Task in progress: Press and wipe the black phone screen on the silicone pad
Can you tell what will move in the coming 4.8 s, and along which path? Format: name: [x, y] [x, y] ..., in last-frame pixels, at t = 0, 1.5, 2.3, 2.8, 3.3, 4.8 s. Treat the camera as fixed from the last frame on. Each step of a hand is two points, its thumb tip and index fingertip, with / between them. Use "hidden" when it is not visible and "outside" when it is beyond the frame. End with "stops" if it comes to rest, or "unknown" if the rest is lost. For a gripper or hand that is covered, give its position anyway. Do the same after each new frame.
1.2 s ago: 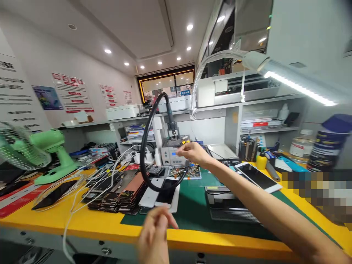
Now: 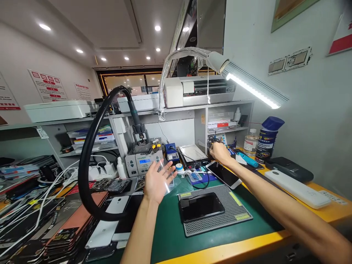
black-bordered glass screen protector: [208, 149] [178, 171] [174, 171] [176, 168] [173, 169] [173, 172]
clear plastic film: [167, 180] [173, 166] [167, 164] [173, 166] [172, 167] [172, 170]
left hand: [157, 160]/[163, 159] [173, 166]/[171, 154] [176, 162]/[169, 160] [160, 161]/[169, 154] [154, 164]/[164, 151] [169, 162]/[176, 164]
right hand: [207, 149]/[210, 146] [186, 188]/[182, 171] [187, 181]/[186, 173] [187, 187]/[184, 171] [184, 192]/[182, 177] [183, 194]/[179, 180]

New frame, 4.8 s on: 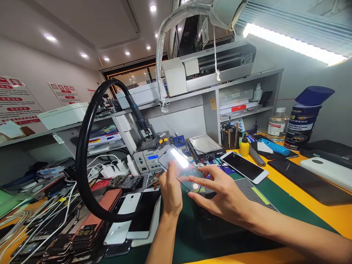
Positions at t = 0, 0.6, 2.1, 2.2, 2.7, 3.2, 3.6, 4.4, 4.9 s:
black-bordered glass screen protector: [181, 169] [189, 163] [216, 179] [220, 181] [215, 208] [191, 176] [201, 156] [226, 133] [224, 136]
clear plastic film: [179, 168] [184, 163] [215, 179] [219, 181] [214, 207] [189, 176] [191, 159] [182, 162] [165, 162]
left hand: [174, 159]/[184, 160] [189, 162]/[197, 167] [220, 189]/[219, 201] [222, 192]/[222, 203] [205, 174]/[203, 184] [178, 160]/[185, 165] [211, 176]/[205, 185] [186, 164]/[190, 172] [165, 162]/[168, 165]
right hand: [194, 194]/[188, 179] [197, 185]/[192, 173] [213, 163]/[210, 157] [217, 156]/[215, 158] [206, 163]/[207, 180] [202, 182]/[206, 194] [206, 163]/[208, 176] [223, 138]/[225, 135] [221, 145]/[224, 141]

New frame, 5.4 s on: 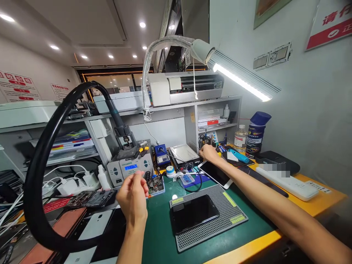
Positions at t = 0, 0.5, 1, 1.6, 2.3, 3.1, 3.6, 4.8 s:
black-bordered glass screen protector: [200, 147] [201, 148] [201, 149] [192, 152] [192, 153] [193, 151] [201, 147] [204, 148]
clear plastic film: [142, 170] [145, 170] [139, 169] hidden hidden [163, 158] [149, 179] [159, 181]
left hand: [143, 172]/[144, 173] [146, 170]/[146, 173] [137, 170]/[137, 173] [158, 205]/[157, 185] [162, 195]/[161, 187] [165, 166]/[164, 154] [149, 181]/[150, 176] [157, 181]/[158, 180]
right hand: [199, 154]/[201, 151] [201, 154]/[203, 150] [201, 151]/[204, 149] [200, 146]/[197, 148] [198, 151]/[195, 154] [198, 154]/[195, 155] [202, 147]/[203, 145] [203, 154]/[205, 151]

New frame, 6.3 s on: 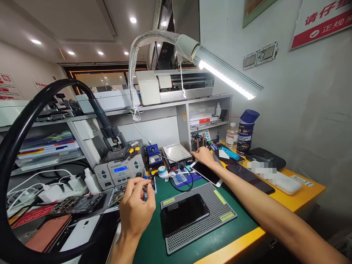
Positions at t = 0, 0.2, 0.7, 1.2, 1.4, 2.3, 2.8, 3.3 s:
black-bordered glass screen protector: [189, 149] [189, 149] [184, 150] [182, 152] [184, 146] [188, 149] stops
clear plastic film: [150, 183] [149, 183] [148, 184] [146, 183] [145, 183] [175, 181] [182, 196] [185, 202]
left hand: [149, 184]/[151, 184] [149, 184]/[151, 183] [147, 184]/[150, 183] [144, 184]/[147, 183] [143, 184]/[146, 183] [165, 193]/[158, 178] [170, 206]/[167, 189] [172, 218]/[174, 199]
right hand: [193, 155]/[195, 152] [193, 154]/[195, 151] [188, 152]/[190, 148] [181, 152]/[184, 149] [181, 147]/[183, 144] [196, 178]/[188, 177] [200, 198]/[187, 180] [204, 205]/[193, 192]

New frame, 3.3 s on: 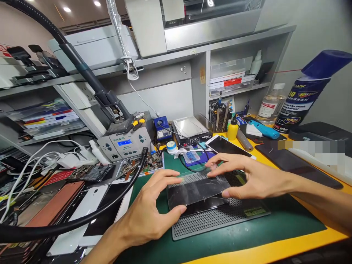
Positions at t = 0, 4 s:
left hand: [180, 206]/[183, 184] [156, 211]/[171, 201]

